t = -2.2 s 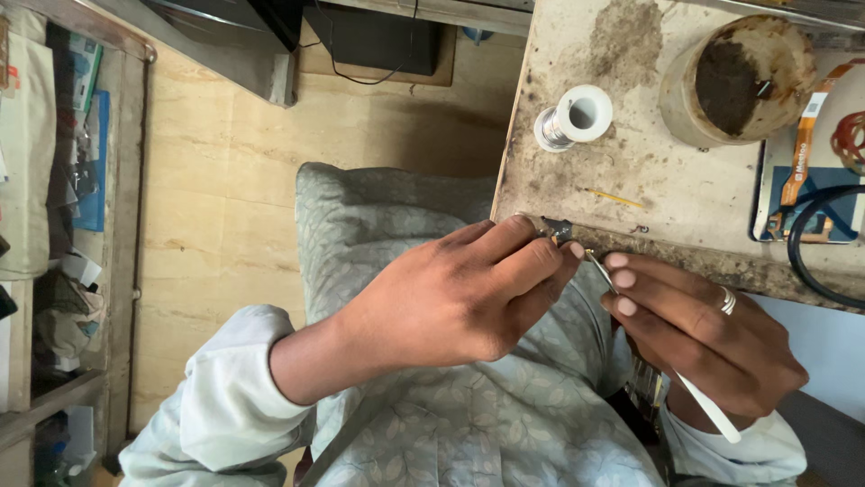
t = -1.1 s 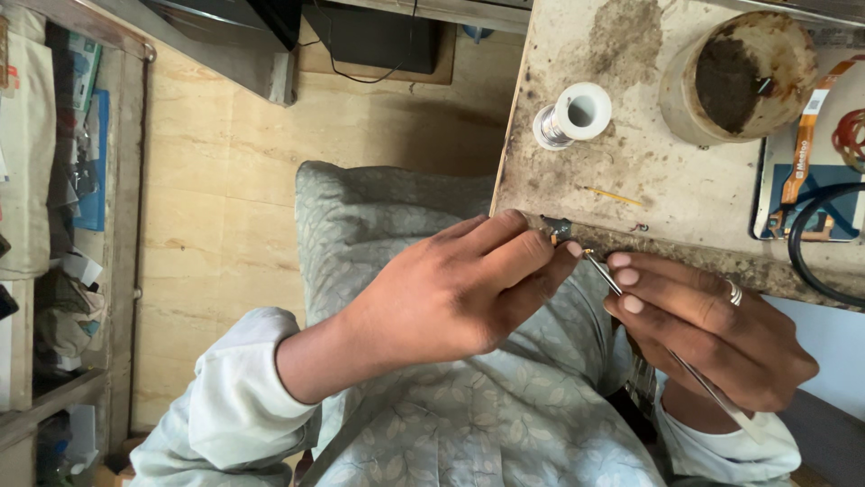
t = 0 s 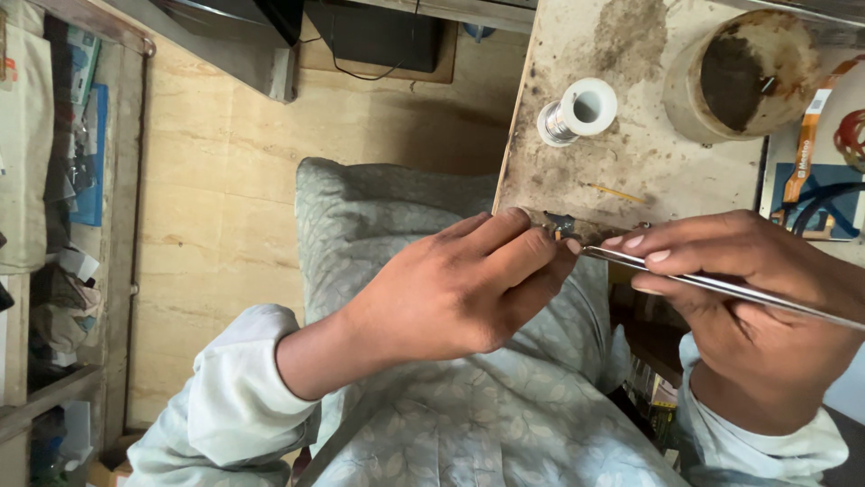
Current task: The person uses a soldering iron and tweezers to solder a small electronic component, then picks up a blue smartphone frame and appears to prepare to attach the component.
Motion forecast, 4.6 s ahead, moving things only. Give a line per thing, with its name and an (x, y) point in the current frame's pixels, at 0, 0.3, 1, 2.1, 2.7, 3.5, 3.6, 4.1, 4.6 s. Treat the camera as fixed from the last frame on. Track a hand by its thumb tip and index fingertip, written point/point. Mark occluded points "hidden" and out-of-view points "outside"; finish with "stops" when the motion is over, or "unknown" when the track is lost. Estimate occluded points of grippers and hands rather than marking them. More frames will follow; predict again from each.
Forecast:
metal tweezers: (723, 287) (721, 292) (719, 291) (720, 292) (721, 294) (721, 296) (721, 295) (721, 291) (772, 205)
right hand: (647, 274)/(661, 256) (642, 277)/(659, 254) (633, 269)/(648, 250) (633, 270)/(652, 257) (642, 273)/(658, 260) (640, 286)/(649, 262) (642, 276)/(653, 254) (632, 280)/(643, 261) (734, 217)/(736, 213)

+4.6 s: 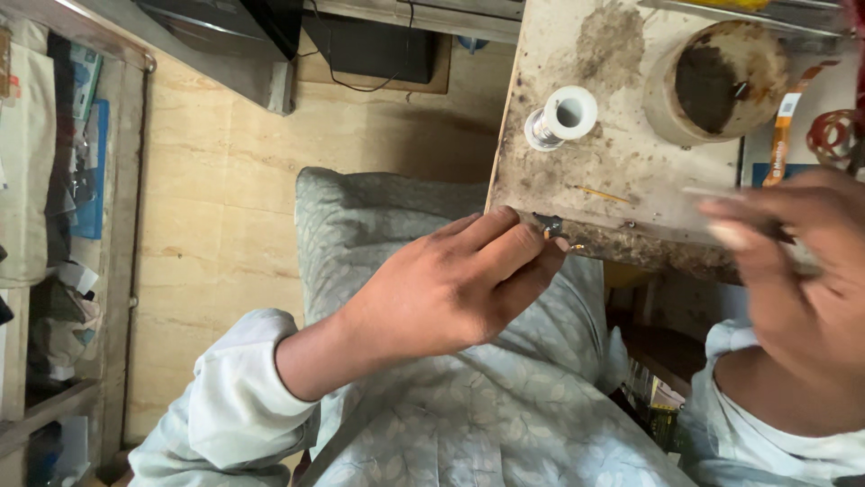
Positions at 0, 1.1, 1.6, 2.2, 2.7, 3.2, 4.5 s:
metal tweezers: (750, 203) (693, 186) stops
blue and yellow soldering iron: hidden hidden hidden (842, 378) (726, 349) (701, 348) (696, 347)
right hand: (717, 216)/(719, 212) outside unknown

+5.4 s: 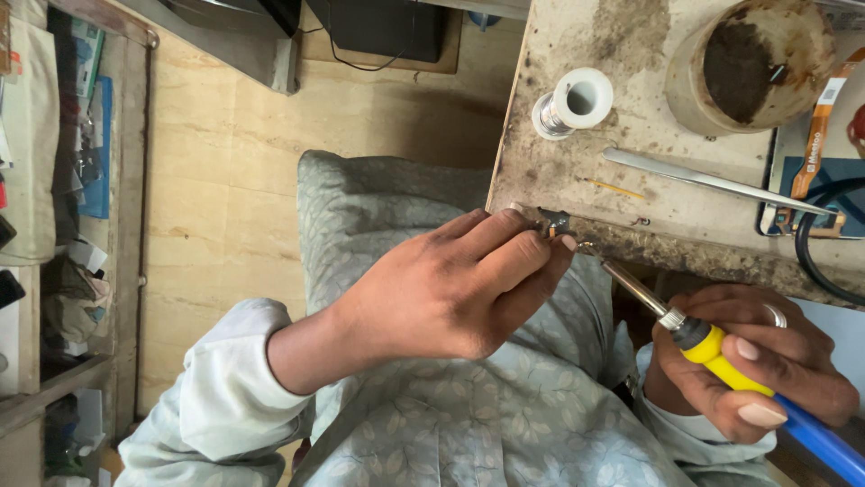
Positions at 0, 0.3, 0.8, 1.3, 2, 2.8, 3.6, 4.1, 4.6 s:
blue and yellow soldering iron: (704, 345) (705, 345) (705, 345) (702, 345) (701, 345) (700, 344) (700, 344) (715, 346) (751, 334)
right hand: (757, 424)/(750, 351) (763, 425)/(749, 351) (760, 421)/(752, 350) (756, 426)/(748, 352) (756, 429)/(750, 353) (756, 427)/(751, 355) (751, 421)/(745, 353) (757, 394)/(773, 362) (740, 352)/(749, 327)

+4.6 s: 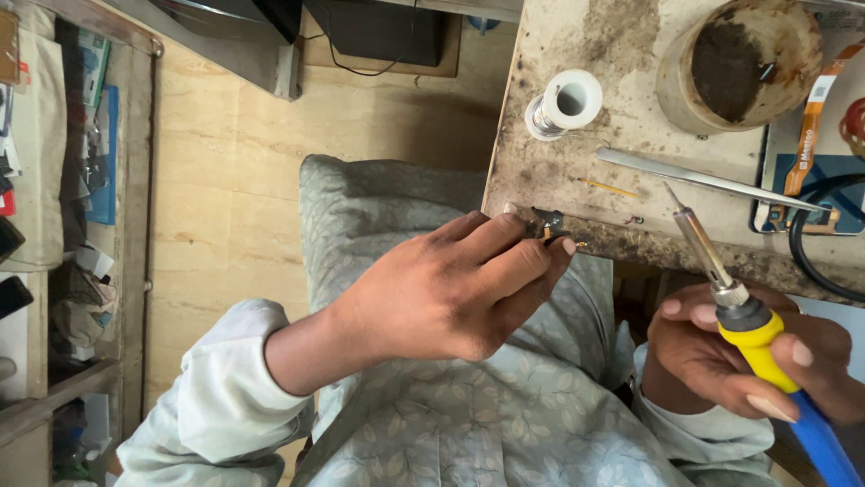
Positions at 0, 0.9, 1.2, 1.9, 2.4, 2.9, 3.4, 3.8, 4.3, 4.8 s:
blue and yellow soldering iron: (752, 333) (699, 341) (699, 340) (698, 340) (716, 341) (746, 307) (756, 269) (780, 280) (706, 273) (691, 255)
small orange flex cable component: (568, 241) (568, 241) (568, 241) (569, 242) (569, 241) (570, 242) (566, 243) (561, 251) (559, 292) (568, 300)
left hand: (516, 286)/(556, 243) (519, 284)/(558, 245) (519, 283)/(558, 244) (517, 286)/(556, 244) (514, 287)/(557, 246) (518, 285)/(557, 244) (516, 275)/(549, 246) (518, 278)/(533, 256) (546, 315)/(501, 272) (556, 322)/(526, 281)
right hand: (740, 351)/(749, 326) (764, 419)/(747, 346) (760, 415)/(747, 344) (758, 415)/(749, 344) (782, 415)/(768, 344) (757, 321)/(695, 292) (726, 295)/(690, 253) (754, 287)/(773, 242) (617, 308)/(725, 297) (600, 309)/(711, 270)

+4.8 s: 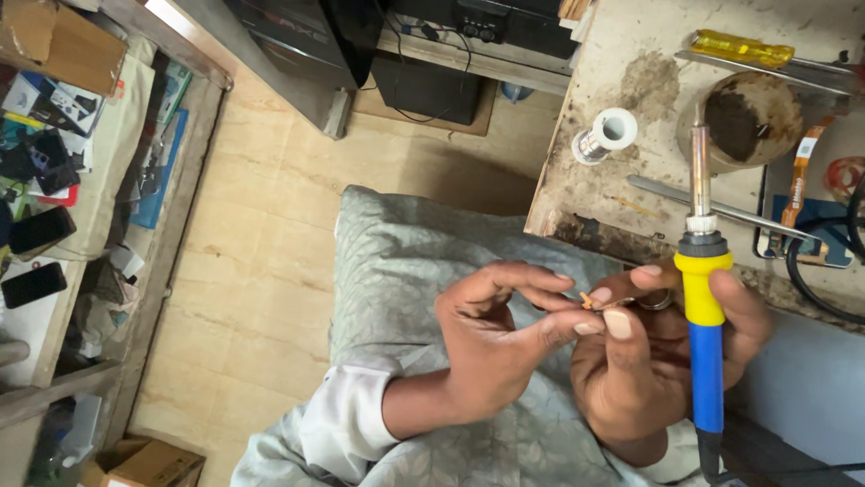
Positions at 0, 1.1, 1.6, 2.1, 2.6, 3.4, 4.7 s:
blue and yellow soldering iron: (703, 269) (667, 256) (738, 313) (776, 346) (795, 331) (785, 337) (791, 327)
small orange flex cable component: (595, 303) (583, 329) (591, 321) (607, 317) (615, 321) (613, 326) (625, 320)
left hand: (584, 321)/(559, 283) (566, 331)/(569, 316) (562, 303)/(563, 303) (565, 299)/(574, 296) (575, 321)/(574, 308) (574, 322)/(578, 309) (583, 312)/(574, 312)
right hand: (624, 312)/(720, 284) (607, 342)/(675, 272) (626, 354)/(726, 328) (729, 359)/(694, 317) (681, 342)/(768, 349) (679, 348)/(773, 336) (706, 353)/(694, 300)

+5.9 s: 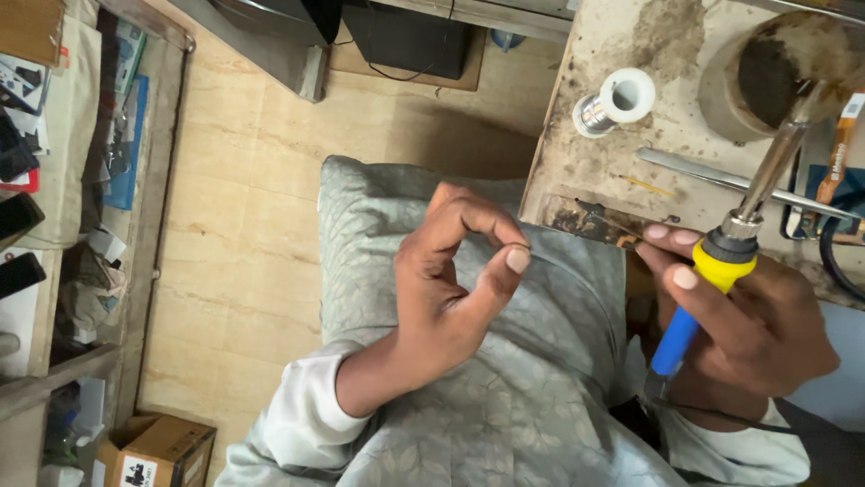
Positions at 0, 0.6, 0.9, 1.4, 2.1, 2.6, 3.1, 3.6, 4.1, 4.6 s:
blue and yellow soldering iron: (722, 266) (726, 243) (806, 308) (695, 324) (700, 311) (718, 331) (712, 330) (750, 315) (725, 259) (780, 292)
small orange flex cable component: (616, 231) (616, 233) (618, 234) (618, 234) (618, 234) (618, 234) (618, 234) (618, 234) (624, 239) (678, 312)
left hand: (523, 251)/(510, 255) (553, 274)/(544, 276) (570, 290)/(570, 290) (587, 315)/(595, 313) (593, 323)/(609, 320) (590, 331)/(612, 326) (600, 338)/(614, 336) (577, 274)/(579, 266) (598, 260)/(604, 236) (644, 346)/(677, 327)
right hand: (647, 252)/(670, 256) (650, 273)/(686, 253) (718, 337)/(720, 287) (634, 360)/(671, 336) (642, 344)/(687, 317) (689, 365)/(663, 322) (641, 363)/(693, 341) (667, 320)/(737, 323) (664, 267)/(719, 274) (720, 337)/(787, 332)

